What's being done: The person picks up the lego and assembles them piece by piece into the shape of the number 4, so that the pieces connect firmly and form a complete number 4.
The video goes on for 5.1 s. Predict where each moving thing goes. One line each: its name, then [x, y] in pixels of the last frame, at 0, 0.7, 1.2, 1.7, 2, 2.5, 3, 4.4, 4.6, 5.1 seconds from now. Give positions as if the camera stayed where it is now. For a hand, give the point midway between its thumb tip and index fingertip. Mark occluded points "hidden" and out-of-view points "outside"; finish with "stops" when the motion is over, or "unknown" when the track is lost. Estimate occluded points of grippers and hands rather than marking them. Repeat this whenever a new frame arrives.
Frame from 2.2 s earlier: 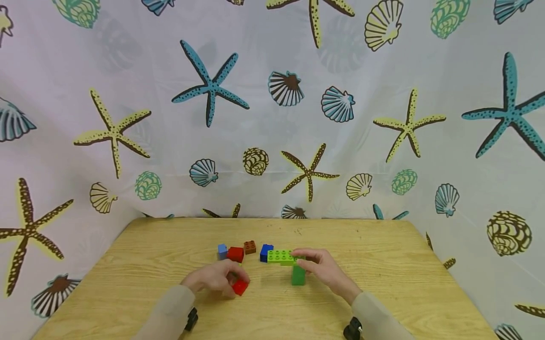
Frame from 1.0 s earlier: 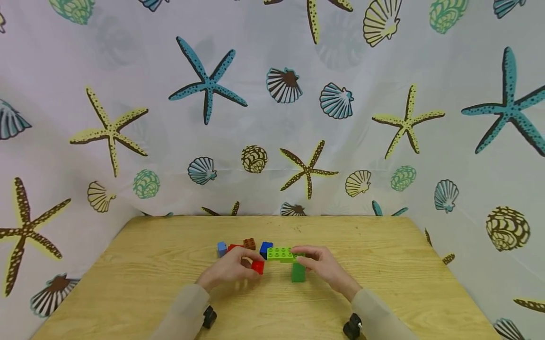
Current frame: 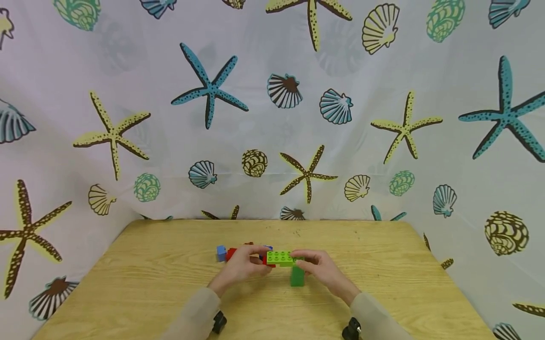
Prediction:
left hand: [259, 251] [263, 249] [262, 245] [262, 244] [263, 245] [263, 248] [258, 244] [227, 258] stops

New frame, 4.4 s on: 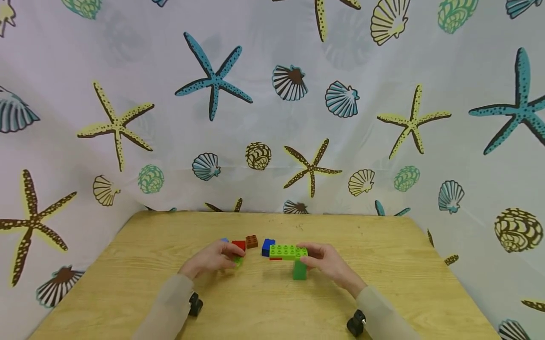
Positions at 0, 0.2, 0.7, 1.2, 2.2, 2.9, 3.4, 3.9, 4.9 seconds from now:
small lime green lego piece: [238, 261] [237, 261] [236, 263] [236, 267] [236, 269] [252, 246] [272, 239] [284, 242] [300, 248]
left hand: [230, 251] [230, 251] [228, 253] [228, 257] [229, 259] [243, 238] [261, 232] [272, 234] [285, 240]

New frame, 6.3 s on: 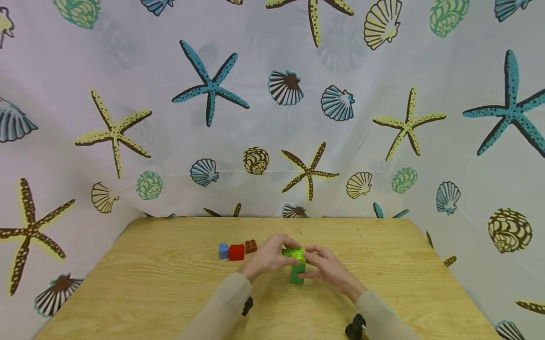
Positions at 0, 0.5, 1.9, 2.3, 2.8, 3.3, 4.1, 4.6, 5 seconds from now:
dark blue lego brick: [266, 252] [266, 252] [266, 252] [266, 252] [266, 252] [262, 258] [259, 261] [261, 246] [262, 233]
left hand: [285, 247] [284, 246] [253, 235] [255, 237] [258, 238] [257, 244] [254, 248] [251, 232] [253, 221]

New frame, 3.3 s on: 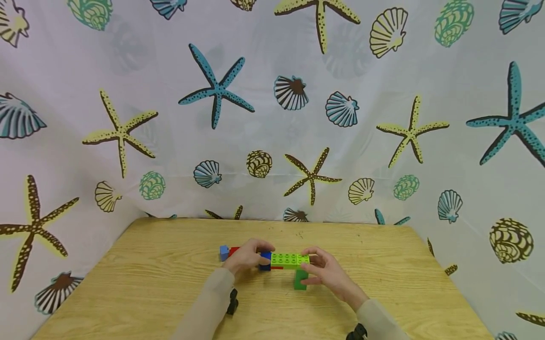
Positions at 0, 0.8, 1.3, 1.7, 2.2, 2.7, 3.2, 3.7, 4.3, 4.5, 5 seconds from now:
dark blue lego brick: [265, 261] [261, 264] [263, 249] [265, 236] [275, 233] [288, 240] [295, 240] [301, 246] stops
left hand: [258, 247] [256, 251] [253, 235] [255, 223] [265, 223] [277, 229] [282, 230] [288, 235] [289, 238] stops

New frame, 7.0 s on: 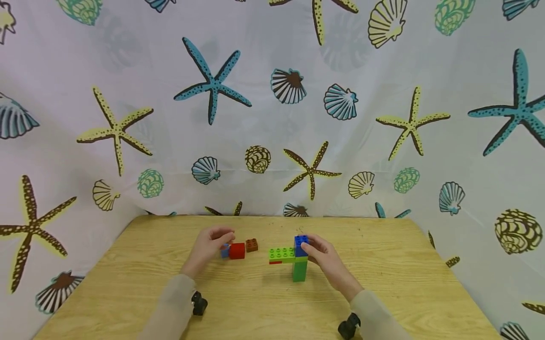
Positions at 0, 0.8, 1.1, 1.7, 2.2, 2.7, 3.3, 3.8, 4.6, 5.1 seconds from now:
tall red lego brick: [237, 250] [237, 251] [238, 250] [239, 238] [244, 231] [261, 239] [269, 241] [273, 243] stops
left hand: [224, 225] [225, 239] [229, 241] [231, 229] [238, 223] [253, 232] [261, 234] [264, 236] stops

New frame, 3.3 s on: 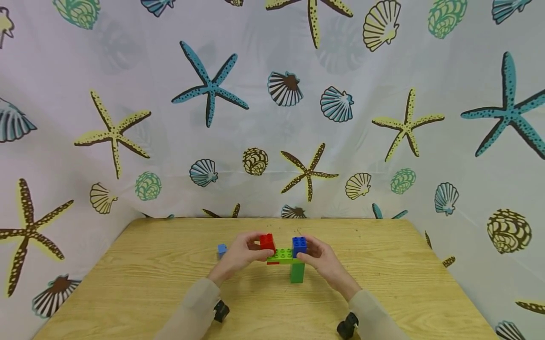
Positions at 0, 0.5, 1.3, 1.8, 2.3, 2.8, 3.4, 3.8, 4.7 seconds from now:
left hand: [259, 236] [262, 237] [262, 237] [262, 240] [264, 238] [264, 231] [265, 232] [257, 225] [241, 230]

